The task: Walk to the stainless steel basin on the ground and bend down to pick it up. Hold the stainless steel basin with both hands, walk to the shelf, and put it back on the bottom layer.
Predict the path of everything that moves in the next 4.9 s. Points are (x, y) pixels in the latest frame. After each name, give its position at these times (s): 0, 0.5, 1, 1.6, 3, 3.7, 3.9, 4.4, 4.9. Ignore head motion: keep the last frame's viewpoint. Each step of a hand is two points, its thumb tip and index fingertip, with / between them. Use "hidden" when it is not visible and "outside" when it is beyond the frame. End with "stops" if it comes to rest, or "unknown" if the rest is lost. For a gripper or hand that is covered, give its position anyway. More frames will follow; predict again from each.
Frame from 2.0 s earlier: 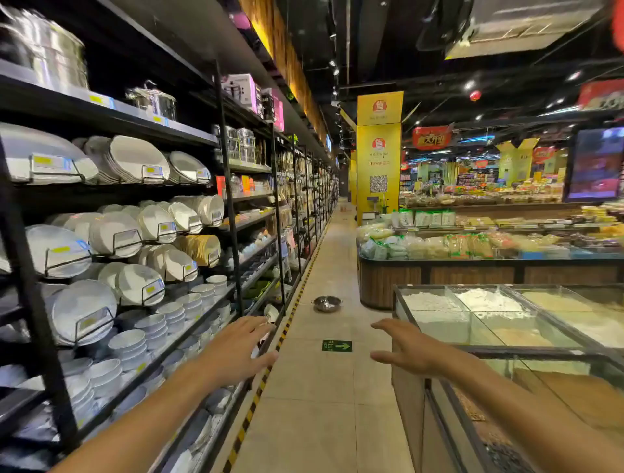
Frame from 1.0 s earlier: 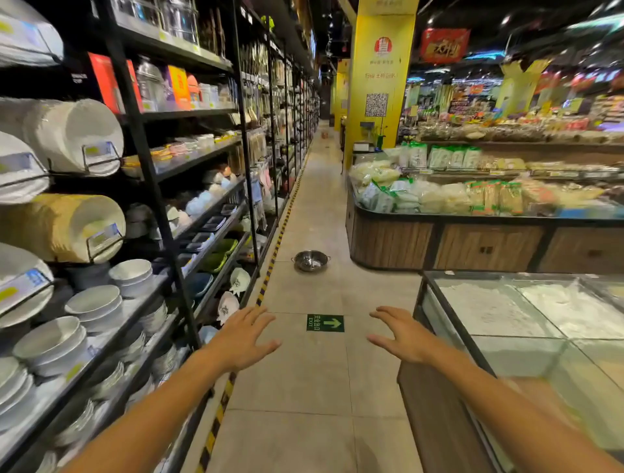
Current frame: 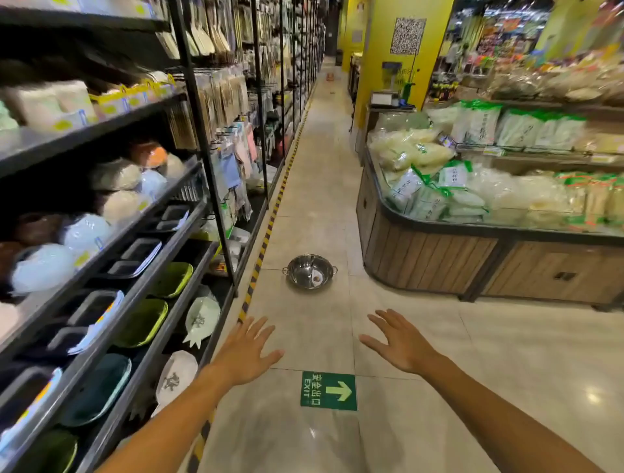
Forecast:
large divided stainless steel basin: (310, 272) (310, 272) (310, 272) (310, 272) (308, 186) (300, 156) (289, 161) (275, 205) (312, 315)
left hand: (281, 348)/(272, 321) (293, 244)/(286, 237) (297, 205)/(287, 215) (294, 248)/(286, 248) (285, 189)/(273, 180) (277, 159)/(259, 149) (271, 168)/(249, 159) (286, 222)/(260, 230) (364, 346)/(364, 391)
right hand: (362, 335)/(369, 314) (350, 245)/(356, 241) (336, 211)/(341, 209) (330, 251)/(335, 249) (330, 183)/(337, 179) (324, 151)/(326, 140) (310, 154)/(307, 143) (279, 183)/(259, 173) (284, 272)/(243, 267)

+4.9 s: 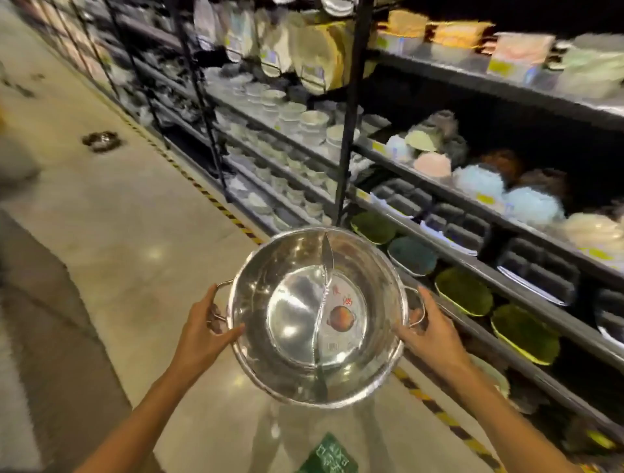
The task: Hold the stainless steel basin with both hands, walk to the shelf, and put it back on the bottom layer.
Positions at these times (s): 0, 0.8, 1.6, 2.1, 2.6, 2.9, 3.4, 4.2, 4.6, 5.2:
large divided stainless steel basin: (318, 317) (170, 192) (95, 131) (66, 97) (58, 79) (77, 76) (100, 75) (159, 137) (178, 141) (185, 140)
left hand: (248, 327)/(226, 283) (126, 225)/(90, 213) (63, 154)/(39, 144) (37, 115)/(17, 106) (40, 95)/(31, 88) (60, 89)/(54, 81) (84, 84)/(80, 77) (147, 142)/(146, 135) (167, 137)/(165, 130) (173, 137)/(170, 132)
right hand: (388, 322)/(416, 282) (215, 180)/(220, 163) (136, 130)/(139, 118) (103, 99)/(110, 91) (93, 87)/(91, 73) (107, 86)/(113, 77) (126, 86)/(140, 85) (180, 147)/(188, 145) (198, 147)/(200, 147) (201, 145)/(211, 144)

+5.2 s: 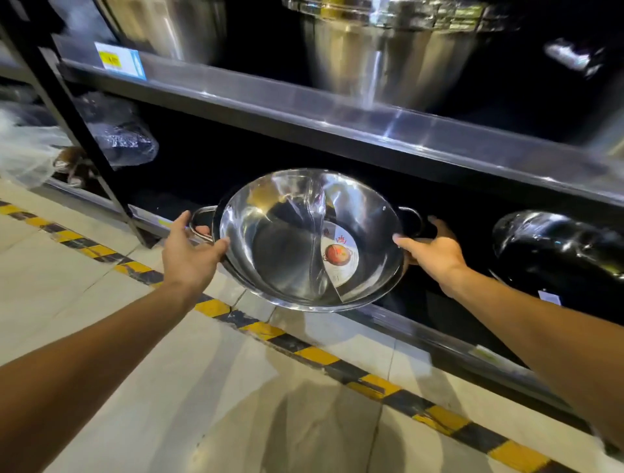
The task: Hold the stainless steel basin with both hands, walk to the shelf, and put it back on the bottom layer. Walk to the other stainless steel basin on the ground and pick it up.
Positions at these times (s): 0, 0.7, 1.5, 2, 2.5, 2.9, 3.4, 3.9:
large divided stainless steel basin: (312, 240) (358, 238) (362, 237) (378, 231) (386, 230) (361, 230) stops
left hand: (227, 236)/(188, 209) (292, 252)/(260, 222) (314, 298)/(313, 254) (340, 298)/(344, 255) (343, 288)/(347, 248) (190, 420)/(193, 366) unknown
right hand: (394, 239)/(425, 218) (410, 264)/(444, 236) (402, 299)/(403, 269) (404, 292)/(413, 263) (404, 273)/(412, 249) (285, 369)/(289, 325) unknown

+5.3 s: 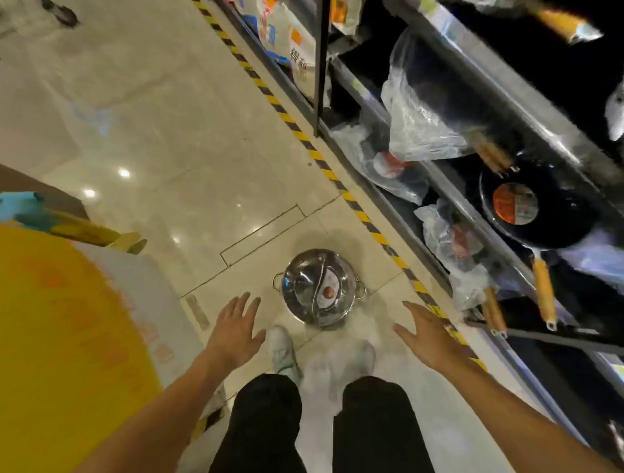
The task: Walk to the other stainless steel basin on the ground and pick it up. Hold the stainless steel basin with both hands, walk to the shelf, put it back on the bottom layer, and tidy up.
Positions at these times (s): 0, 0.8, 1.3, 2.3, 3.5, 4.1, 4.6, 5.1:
smaller divided stainless steel basin: (319, 288) (320, 281) (320, 273) (397, 413) outside outside outside outside
left hand: (266, 325)/(256, 293) (290, 295)/(276, 273) (281, 289)/(265, 262) (268, 369)/(238, 280) outside outside outside outside/(494, 445)
right hand: (395, 328)/(405, 304) (349, 300)/(368, 283) (359, 289)/(377, 273) outside outside outside outside outside/(621, 469)

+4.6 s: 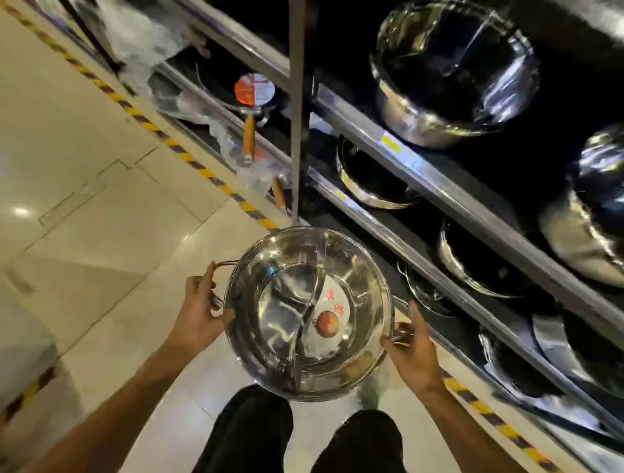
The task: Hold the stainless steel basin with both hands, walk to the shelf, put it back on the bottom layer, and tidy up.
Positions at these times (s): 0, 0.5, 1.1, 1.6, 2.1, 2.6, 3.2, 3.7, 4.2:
smaller divided stainless steel basin: (309, 312) (321, 304) (334, 253) (345, 246) (356, 238) (360, 233) (363, 243) (363, 231) (363, 230)
left hand: (237, 306)/(215, 260) (281, 309)/(259, 289) (297, 252)/(286, 235) (308, 243)/(299, 228) (322, 238)/(313, 223) (329, 231)/(317, 213) (343, 262)/(347, 246) (346, 248)/(346, 232) (350, 256)/(354, 241)
right hand: (380, 338)/(406, 299) (364, 307)/(380, 286) (373, 249)/(389, 233) (379, 257)/(403, 237) (388, 251)/(407, 236) (392, 242)/(404, 233) (370, 268)/(379, 252) (365, 261)/(375, 243) (373, 256)/(383, 240)

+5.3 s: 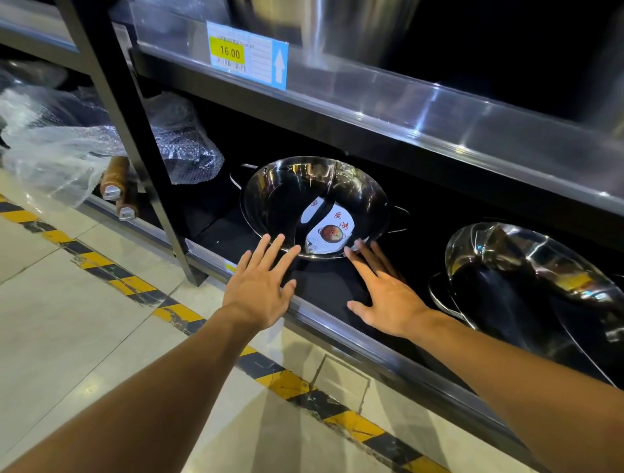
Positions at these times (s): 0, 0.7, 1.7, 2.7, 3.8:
large divided stainless steel basin: (538, 300) (538, 300) (536, 302) (523, 297) (531, 300)
smaller divided stainless steel basin: (316, 208) (326, 202) (336, 213) (328, 211) (326, 215)
left hand: (293, 276)/(295, 240) (355, 280)/(345, 242) (469, 340)/(467, 301) (341, 279)/(335, 240) (330, 282)/(324, 242)
right hand: (346, 300)/(349, 246) (390, 291)/(387, 244) (598, 404)/(602, 361) (565, 397)/(572, 353) (546, 372)/(558, 333)

